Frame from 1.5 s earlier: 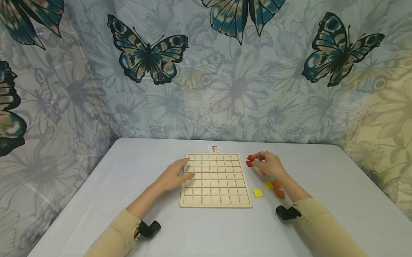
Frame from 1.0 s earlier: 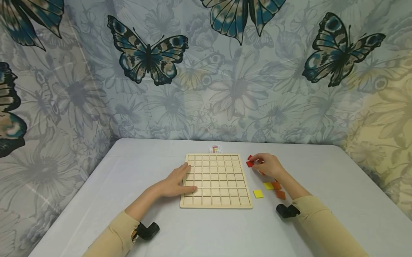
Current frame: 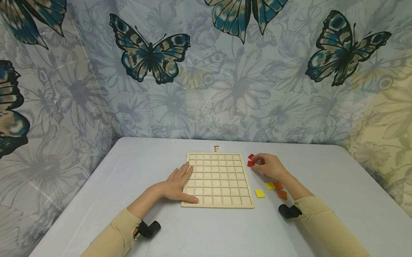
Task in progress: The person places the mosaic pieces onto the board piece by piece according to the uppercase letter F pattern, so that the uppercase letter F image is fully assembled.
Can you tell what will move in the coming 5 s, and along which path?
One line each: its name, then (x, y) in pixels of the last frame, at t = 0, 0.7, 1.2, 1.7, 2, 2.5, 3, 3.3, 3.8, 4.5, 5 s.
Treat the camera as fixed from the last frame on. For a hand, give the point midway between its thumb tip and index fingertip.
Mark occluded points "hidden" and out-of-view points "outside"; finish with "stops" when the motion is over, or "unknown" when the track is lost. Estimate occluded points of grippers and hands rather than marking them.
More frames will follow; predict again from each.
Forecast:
red square mosaic tile: (251, 163) (248, 162) (238, 161) (226, 162) (219, 162) (210, 163) stops
right hand: (258, 165) (255, 163) (244, 162) (232, 163) (226, 164) (218, 166) (214, 165) (213, 164) (215, 162) (230, 156) (242, 154)

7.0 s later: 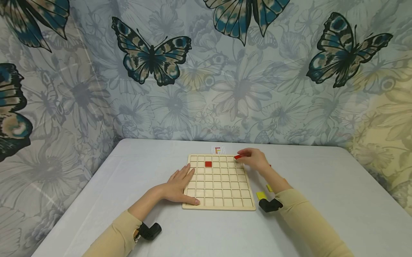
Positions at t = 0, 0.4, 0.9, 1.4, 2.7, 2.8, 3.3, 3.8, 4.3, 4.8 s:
red square mosaic tile: (239, 156) (229, 159) (220, 163) (217, 164) stops
red square mosaic tile: (267, 167) (267, 167) (267, 167) (267, 167) (267, 167) (267, 167) (267, 167) (267, 167) (259, 164) (260, 164)
right hand: (243, 156) (234, 159) (225, 163) (224, 163) (234, 161) (237, 161) (255, 158) (271, 160) (265, 163) (266, 165)

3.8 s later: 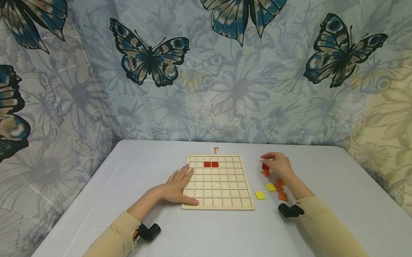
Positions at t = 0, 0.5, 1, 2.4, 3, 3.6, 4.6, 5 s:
red square mosaic tile: (265, 166) (257, 164) (258, 164) (241, 162) (230, 164) (223, 164) stops
right hand: (269, 160) (264, 162) (265, 164) (246, 162) (236, 164) (230, 165) stops

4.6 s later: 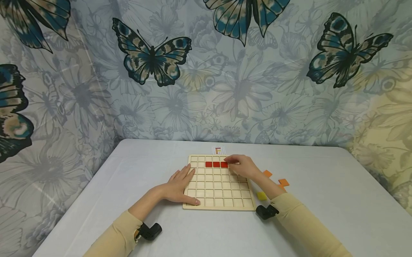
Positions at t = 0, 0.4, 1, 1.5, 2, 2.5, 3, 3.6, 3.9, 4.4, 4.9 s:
orange square mosaic tile: (268, 173) (268, 173) (268, 173) (268, 173) (268, 173) (268, 173) (263, 173) (260, 172) (260, 171) (252, 170) (240, 170)
right hand: (232, 162) (233, 165) (229, 165) (230, 165) (241, 162) (265, 168) (268, 174) (266, 172) (265, 172) (257, 169) (245, 170)

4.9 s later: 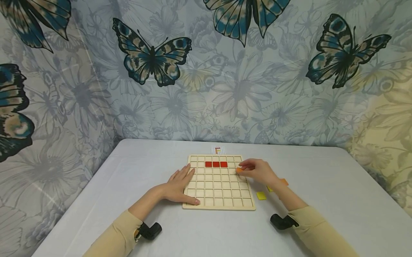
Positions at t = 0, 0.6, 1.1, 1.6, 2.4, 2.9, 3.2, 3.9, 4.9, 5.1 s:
orange square mosaic tile: (239, 170) (222, 172) (212, 171) (209, 171) stops
orange square mosaic tile: (285, 182) (285, 182) (285, 182) (285, 182) (285, 182) (285, 182) (285, 182) (285, 182) (273, 176) (273, 176)
right hand: (244, 170) (228, 172) (218, 173) (215, 172) (218, 169) (238, 171) (250, 172) (283, 176) (277, 177) (278, 177)

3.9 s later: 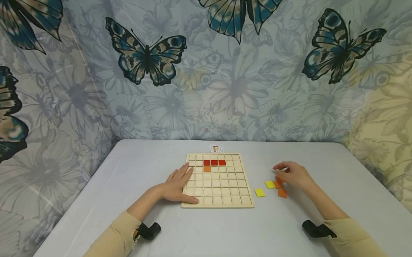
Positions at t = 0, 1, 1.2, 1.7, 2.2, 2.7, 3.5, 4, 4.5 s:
orange square mosaic tile: (281, 180) (271, 173) (271, 173) (266, 172) (252, 172) (238, 172) (219, 174) (210, 176) (207, 175)
right hand: (281, 173) (275, 174) (276, 174) (272, 173) (256, 171) (243, 171) (225, 176) (216, 176) (213, 176)

